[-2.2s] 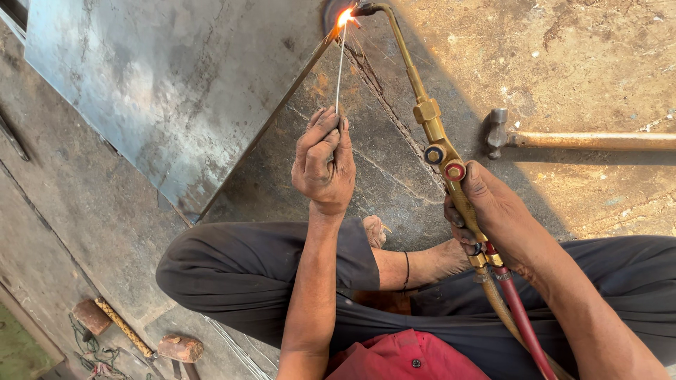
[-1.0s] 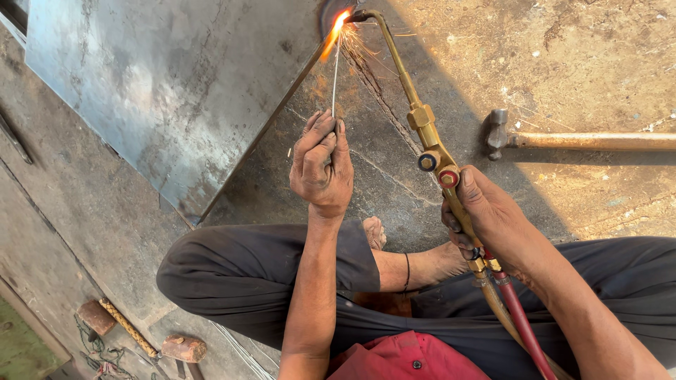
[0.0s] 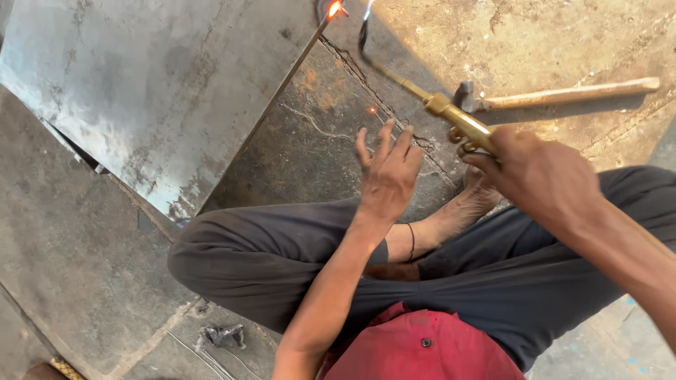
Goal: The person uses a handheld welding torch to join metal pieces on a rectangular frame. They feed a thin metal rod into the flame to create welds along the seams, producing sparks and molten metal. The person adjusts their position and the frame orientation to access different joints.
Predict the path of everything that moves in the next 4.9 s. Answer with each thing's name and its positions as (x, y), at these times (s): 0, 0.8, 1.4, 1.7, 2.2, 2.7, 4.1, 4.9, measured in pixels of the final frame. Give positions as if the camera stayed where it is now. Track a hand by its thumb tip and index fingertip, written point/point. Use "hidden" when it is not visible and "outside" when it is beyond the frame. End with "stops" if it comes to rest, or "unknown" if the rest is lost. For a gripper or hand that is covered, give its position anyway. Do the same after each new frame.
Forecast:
brass gas welding torch: (450, 112) (426, 115) (424, 115) (424, 115) (425, 115) (426, 116) (425, 116) (468, 121)
thin metal filler rod: (396, 131) (397, 134) (399, 137) (397, 138) (399, 136) (398, 135) (397, 135) (432, 126)
left hand: (411, 156)/(413, 159) (419, 156)/(419, 161) (419, 154)/(419, 160) (421, 155)/(419, 161) (423, 156)/(420, 162) (422, 155)/(419, 162) (423, 155)/(418, 161) (453, 150)/(449, 155)
right hand: (473, 163)/(505, 153) (450, 158)/(487, 138) (449, 162)/(488, 142) (449, 163)/(487, 137) (454, 163)/(491, 142) (453, 164)/(491, 141) (453, 166)/(491, 149) (505, 152)/(476, 186)

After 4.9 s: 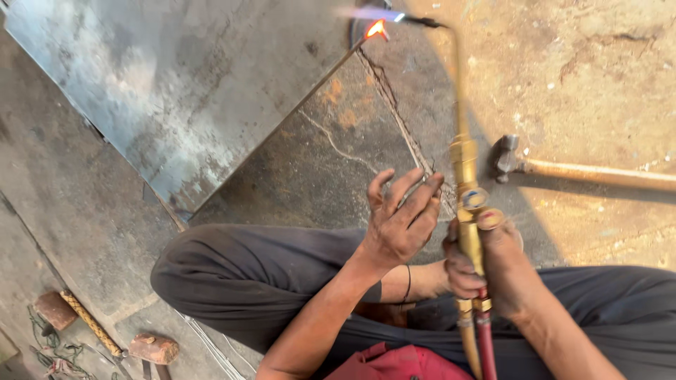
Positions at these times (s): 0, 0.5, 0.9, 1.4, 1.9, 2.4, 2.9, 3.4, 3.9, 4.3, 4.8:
brass gas welding torch: (465, 171) (456, 159) (450, 153) (446, 153) (442, 152) (440, 156) (439, 157) (439, 158) (437, 164) (452, 164) (494, 172)
thin metal filler rod: (423, 169) (420, 149) (416, 146) (413, 145) (410, 141) (410, 146) (411, 148) (408, 148) (408, 155) (415, 152) (424, 178)
left hand: (438, 199)/(432, 203) (446, 196)/(438, 203) (443, 193)/(440, 196) (441, 193)/(440, 196) (440, 190)/(439, 192) (440, 194)/(436, 198) (437, 197)/(432, 203) (436, 197)/(431, 203) (433, 204)/(428, 210) (436, 198)/(432, 205) (448, 218)/(441, 223)
right hand: (493, 215)/(457, 241) (486, 201)/(454, 234) (482, 194)/(450, 225) (481, 194)/(447, 225) (476, 197)/(448, 222) (475, 203)/(445, 223) (473, 206)/(440, 225) (473, 203)/(440, 225) (470, 209)/(438, 233) (489, 212)/(458, 229) (516, 233)/(561, 230)

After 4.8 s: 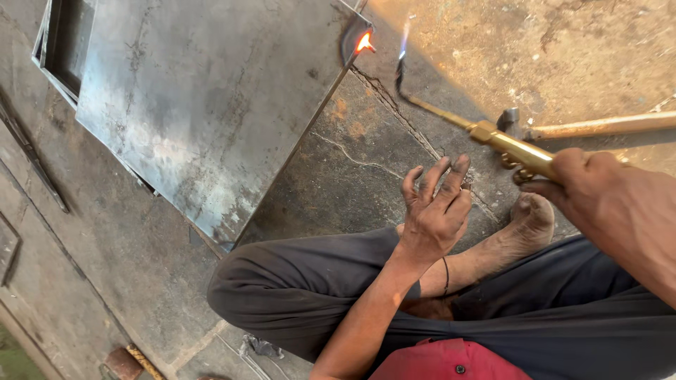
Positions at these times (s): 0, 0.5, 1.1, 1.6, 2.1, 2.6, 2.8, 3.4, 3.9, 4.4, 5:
brass gas welding torch: (501, 141) (475, 149) (476, 146) (478, 147) (479, 147) (478, 151) (500, 156) (607, 150) (499, 152) (528, 151) (510, 161)
thin metal filler rod: (437, 158) (448, 180) (439, 170) (438, 170) (435, 172) (433, 175) (442, 176) (421, 165) (421, 154) (407, 133) outside
left hand: (466, 192)/(461, 197) (468, 195)/(463, 199) (466, 193)/(459, 202) (464, 191)/(455, 202) (462, 194)/(454, 206) (463, 195)/(455, 205) (467, 193)/(460, 202) (451, 189)/(442, 197) (456, 184)/(450, 184) (435, 175)/(417, 173) (334, 28)/(319, 19)
right hand: (533, 192)/(575, 181) (509, 201)/(551, 186) (511, 197)/(548, 175) (517, 199)/(554, 179) (517, 199)/(553, 181) (515, 204)/(555, 186) (554, 209)/(593, 194) (654, 189)/(604, 228) (531, 180)/(503, 217) (552, 198)/(531, 222) (518, 208)/(495, 221)

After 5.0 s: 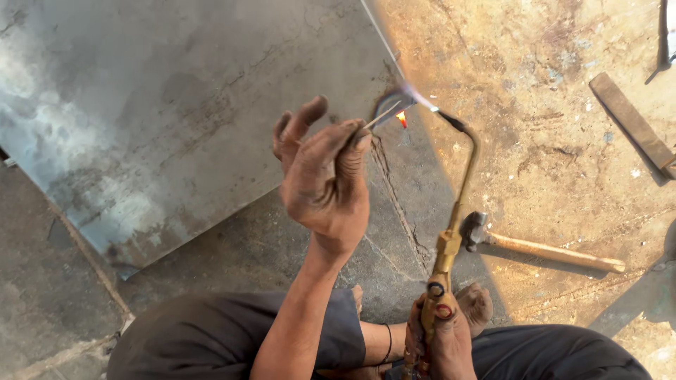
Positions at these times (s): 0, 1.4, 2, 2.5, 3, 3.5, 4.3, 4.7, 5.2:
brass gas welding torch: (445, 256) (432, 248) (434, 250) (432, 250) (428, 250) (432, 250) outside (551, 231) (475, 170)
thin metal filler rod: (380, 117) (371, 110) (372, 110) (342, 114) (327, 112) (325, 110) (40, 318) hidden outside
left hand: (372, 144)/(362, 133) (348, 128)/(344, 121) (351, 130)/(345, 122) (326, 140)/(316, 131) (322, 146)/(306, 140) (323, 146)/(309, 140) outside unknown
right hand: (448, 307)/(419, 301) (438, 295)/(414, 294) (439, 296)/(416, 296) (438, 297)/(414, 297) (435, 299)/(412, 299) (441, 298)/(416, 296) outside/(669, 292) (549, 340)/(560, 314) (480, 203)/(487, 198)

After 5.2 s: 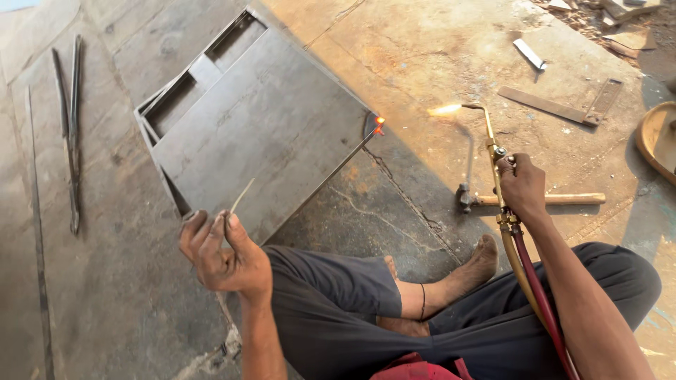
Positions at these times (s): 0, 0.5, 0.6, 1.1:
brass gas welding torch: (493, 151) (485, 109) (500, 107) (500, 107)
thin metal filler rod: (241, 197) (252, 105) (254, 91) (261, 35)
wooden-handled hammer: (533, 199) (533, 199) (533, 199) (538, 164)
left hand: (229, 218)/(224, 222) (220, 93)/(216, 94) (238, 81)/(235, 80) (270, 50)/(268, 52)
right hand: (499, 160)/(506, 162) (472, 151)/(473, 142) (462, 172)/(462, 159) (498, 160)/(500, 160)

